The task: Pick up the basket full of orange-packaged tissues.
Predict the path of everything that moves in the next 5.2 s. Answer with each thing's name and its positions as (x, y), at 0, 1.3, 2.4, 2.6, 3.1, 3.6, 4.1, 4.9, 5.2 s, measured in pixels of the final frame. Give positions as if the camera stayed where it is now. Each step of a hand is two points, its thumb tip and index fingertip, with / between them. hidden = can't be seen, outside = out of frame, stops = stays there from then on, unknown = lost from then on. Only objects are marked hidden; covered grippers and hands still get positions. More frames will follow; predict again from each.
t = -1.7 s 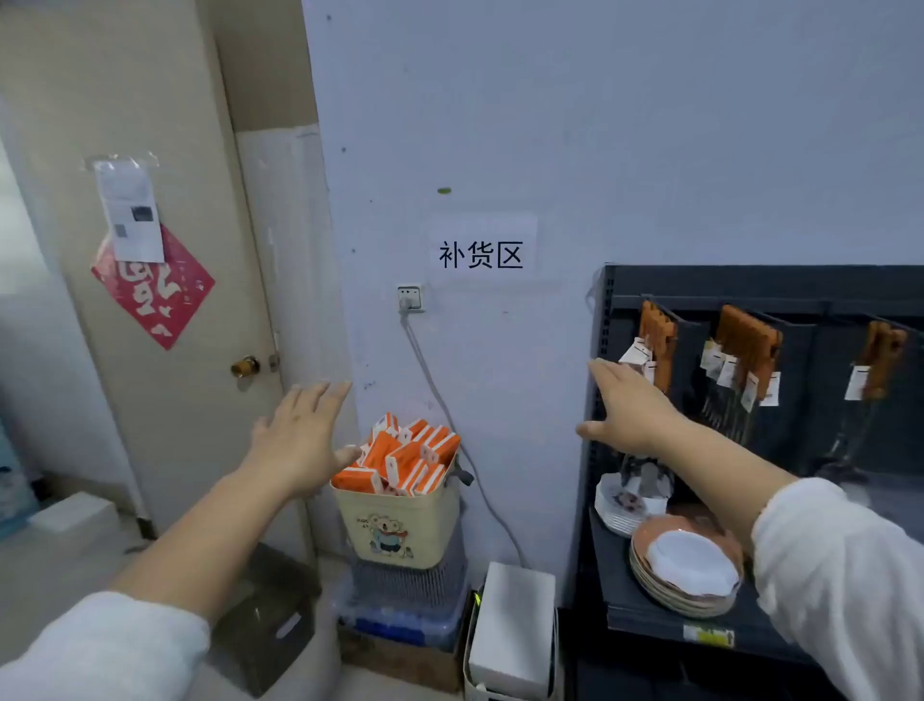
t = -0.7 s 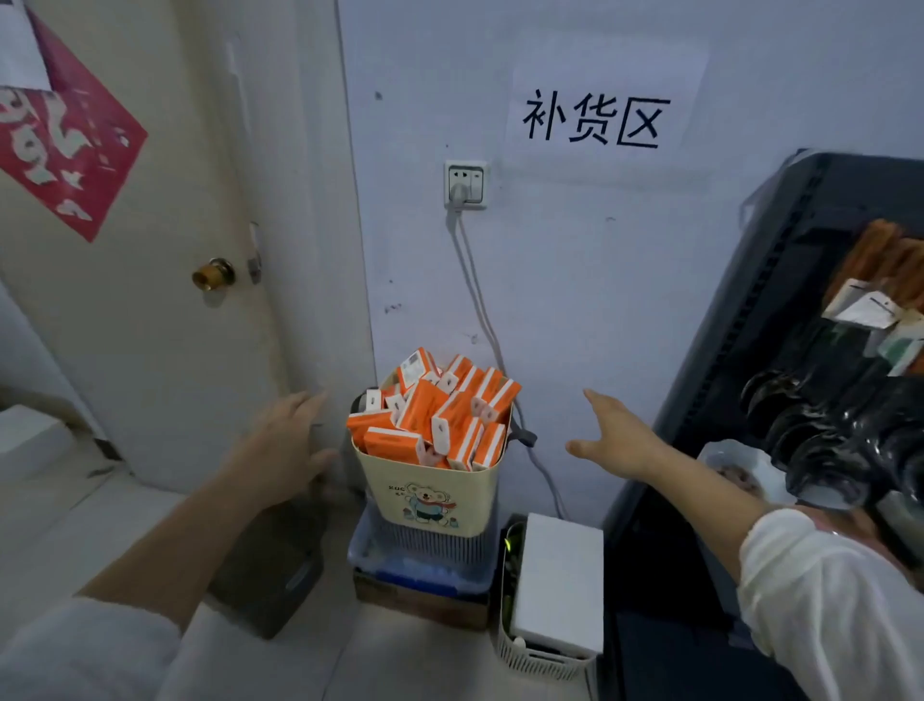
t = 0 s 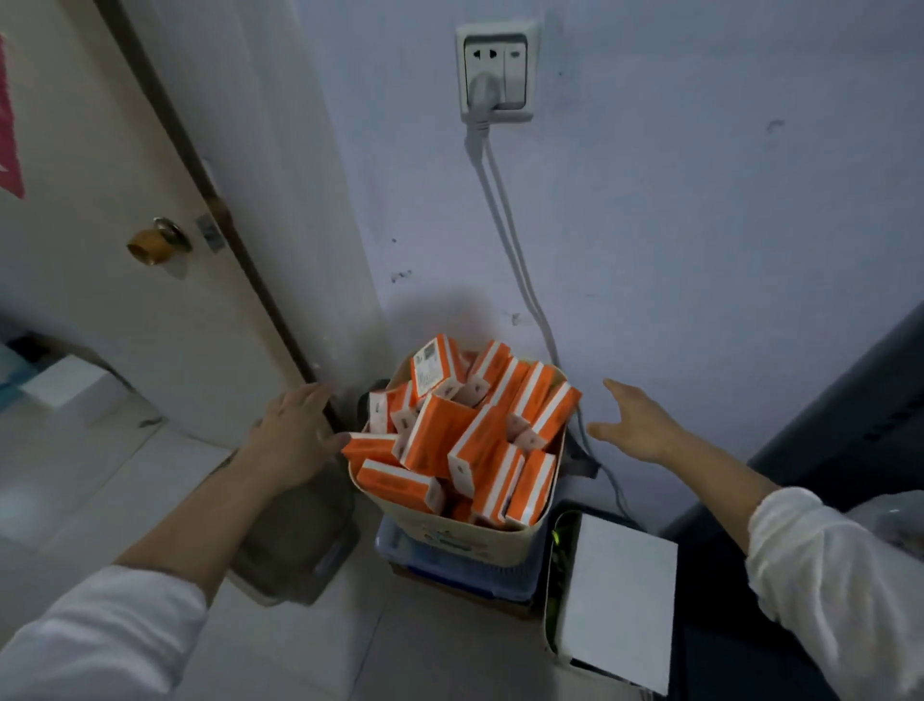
cream basket of orange tissue packs: (459, 463) (476, 470) (476, 464) (476, 466) (492, 489) (543, 563) outside outside outside
left hand: (347, 432)/(331, 378) (379, 383)/(375, 373) (396, 357)/(384, 379) (400, 366)/(392, 385) (406, 386)/(401, 386) (448, 461)/(441, 441) (570, 593)/(565, 535) outside outside
right hand: (590, 426)/(609, 387) (579, 428)/(573, 427) (569, 408)/(565, 418) (555, 406)/(557, 419) (581, 460)/(590, 464) (695, 619)/(704, 617) outside unknown

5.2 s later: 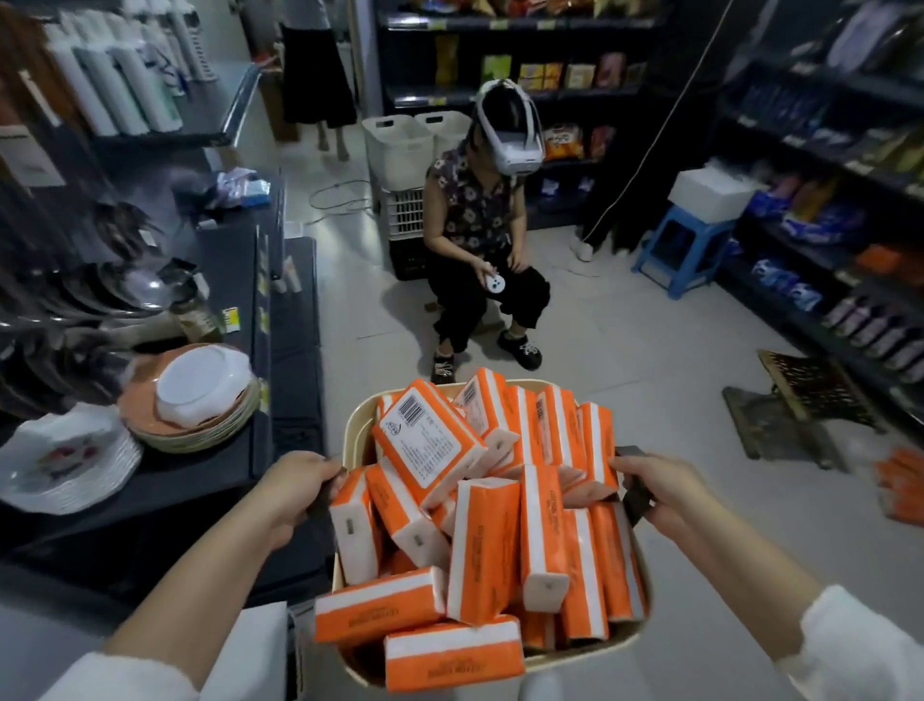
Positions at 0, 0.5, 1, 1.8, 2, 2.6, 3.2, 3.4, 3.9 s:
cream basket of orange tissue packs: (491, 535) (620, 442) (688, 376) (708, 289) (731, 288) (809, 252) (808, 215) (806, 195) (816, 182)
left hand: (340, 466)/(343, 483) (498, 375)/(505, 387) (583, 309)/(588, 312) (649, 229)/(651, 229) (667, 227)/(673, 227) (739, 198)/(745, 200) (753, 175)/(755, 178) (756, 160)/(757, 161) (768, 150)/(773, 147)
right hand: (607, 467)/(618, 464) (719, 411)/(733, 407) (794, 366)/(801, 360) (816, 299)/(824, 299) (832, 297)/(839, 298) (906, 254)/(914, 256) (887, 220)/(891, 219) (884, 198)/(888, 198) (882, 186)/(885, 189)

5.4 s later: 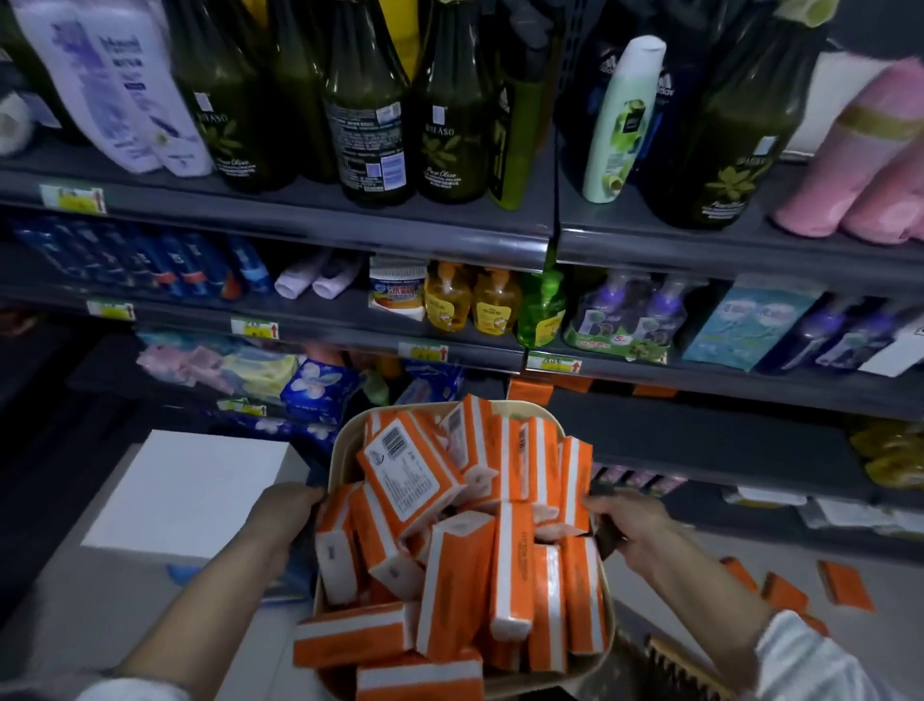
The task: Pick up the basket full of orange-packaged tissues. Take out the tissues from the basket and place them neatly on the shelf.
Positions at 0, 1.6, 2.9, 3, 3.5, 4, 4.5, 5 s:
cream basket of orange tissue packs: (465, 556) (480, 576) (480, 562) (456, 525) stops
orange tissue pack: (513, 569) (513, 569) (513, 569) (513, 569) (470, 524) (478, 513) (505, 468) (572, 438)
orange tissue pack: (455, 584) (455, 584) (455, 584) (455, 584) (506, 576) (499, 564) (533, 557) (582, 514)
left hand: (322, 497)/(328, 510) (393, 619)/(416, 630) (452, 607)/(447, 618) (467, 598)/(454, 599) (499, 555)/(472, 557) (487, 553)/(467, 551) (523, 571)/(524, 569) (569, 525)/(576, 523)
right hand: (575, 507)/(579, 497) (510, 502)/(514, 501) (528, 512)/(528, 510) (532, 520)/(532, 518) (510, 558)/(503, 525) (523, 537)/(515, 521) (582, 515)/(567, 499) (632, 487)/(628, 469)

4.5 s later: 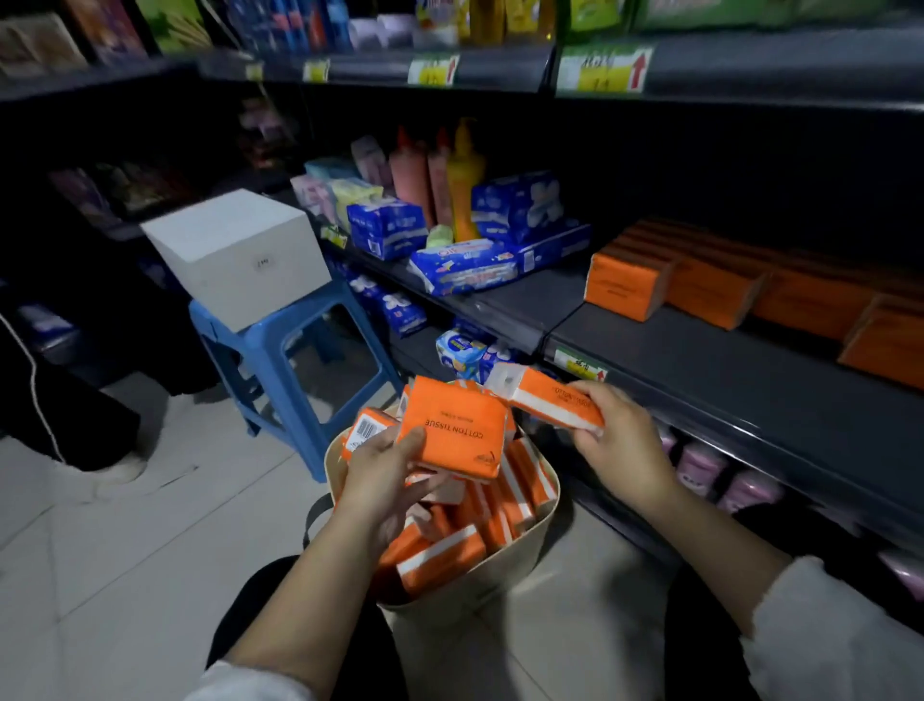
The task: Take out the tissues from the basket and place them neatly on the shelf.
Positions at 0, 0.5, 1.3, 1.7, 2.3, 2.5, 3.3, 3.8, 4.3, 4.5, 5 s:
orange tissue pack: (546, 397) (691, 369) (757, 383) (755, 385) (732, 362) (727, 326) (696, 302) (695, 291) (707, 292) stops
orange tissue pack: (453, 428) (565, 370) (652, 304) (654, 295) (609, 296) (618, 296) (614, 296) (625, 307) (628, 297) (649, 284) (625, 309)
left hand: (421, 430)/(428, 434) (515, 370)/(528, 371) (616, 309)/(612, 306) (617, 302)/(613, 297) (576, 303)/(569, 299) (583, 301)/(579, 297) (584, 301)/(583, 293) (593, 304)/(592, 294) (600, 302)/(599, 291) (642, 305)/(622, 308) (612, 324)/(599, 272)
right hand: (584, 428)/(567, 386) (716, 415)/(717, 368) (783, 415)/(767, 375) (823, 356)/(852, 357) (741, 376)/(759, 366) (736, 315)/(757, 283) (721, 321)/(698, 289) (715, 299)/(701, 262) (653, 308)/(647, 313) (660, 284)/(671, 273) (622, 321)/(620, 282)

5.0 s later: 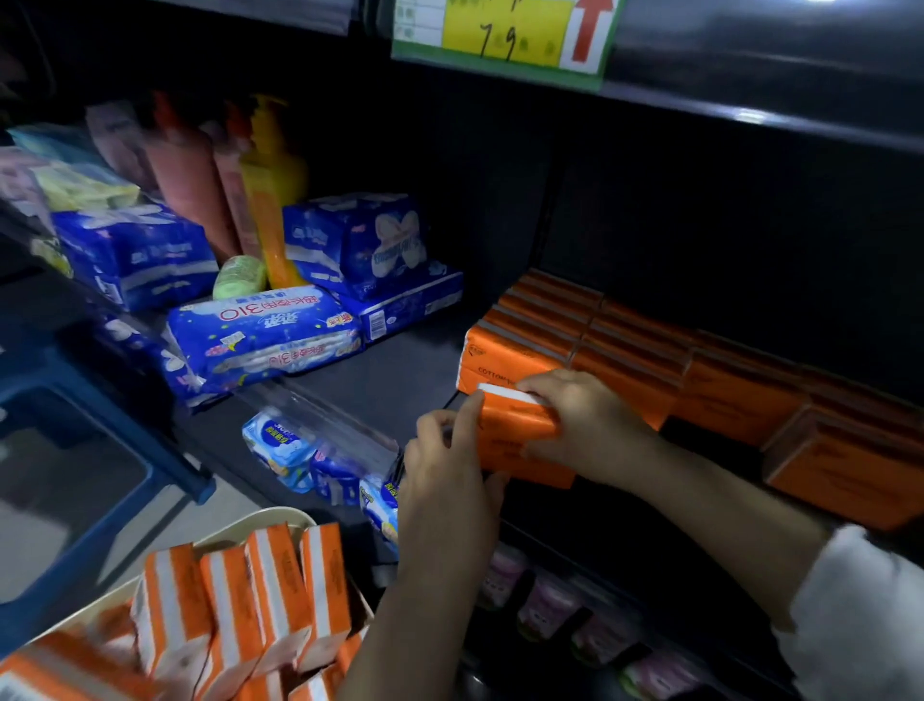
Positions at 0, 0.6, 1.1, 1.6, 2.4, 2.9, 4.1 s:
orange tissue pack: (523, 435) (489, 401) (499, 384) stops
orange tissue pack: hidden hidden hidden outside (438, 660) (504, 641) (436, 575)
left hand: (505, 466)/(483, 380) (470, 431)/(454, 359) (400, 477)/(395, 411) outside (409, 692)/(380, 598) outside/(531, 696) outside
right hand: (518, 451)/(510, 382) (517, 426)/(526, 394) (552, 482)/(572, 418) (542, 673)/(543, 601) (507, 674)/(501, 601) (558, 654)/(532, 612) (472, 611)/(477, 560)

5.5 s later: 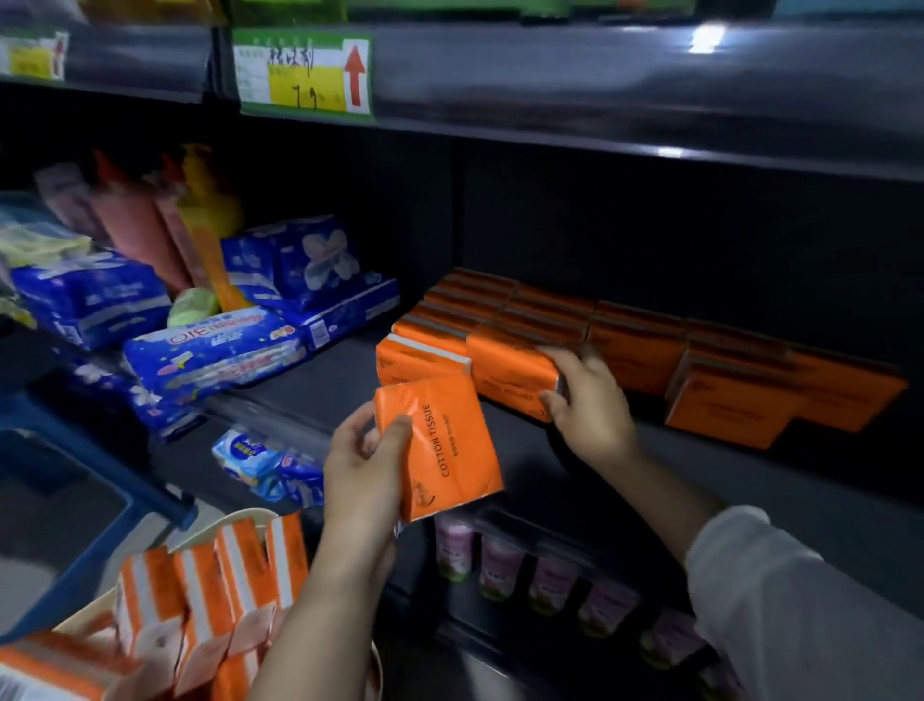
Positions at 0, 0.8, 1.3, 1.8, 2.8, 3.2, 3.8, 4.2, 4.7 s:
orange tissue pack: (514, 373) (517, 385) (565, 389) (539, 414) (518, 385) stops
orange tissue pack: (437, 445) (458, 460) (446, 448) (439, 449) (456, 452) (458, 446) (404, 397) stops
left hand: (402, 414)/(388, 398) (419, 428)/(400, 413) (402, 419)/(383, 404) (392, 419)/(377, 407) (418, 429)/(399, 403) (432, 428)/(416, 377) (393, 454)/(365, 417) (411, 459)/(391, 421) outside
right hand: (546, 388)/(539, 343) (546, 407)/(563, 353) (581, 372)/(581, 327) (545, 423)/(526, 341) (528, 381)/(538, 344) (466, 453)/(471, 412) (415, 416)/(440, 397) (456, 433)/(476, 399) (284, 574)/(303, 510)

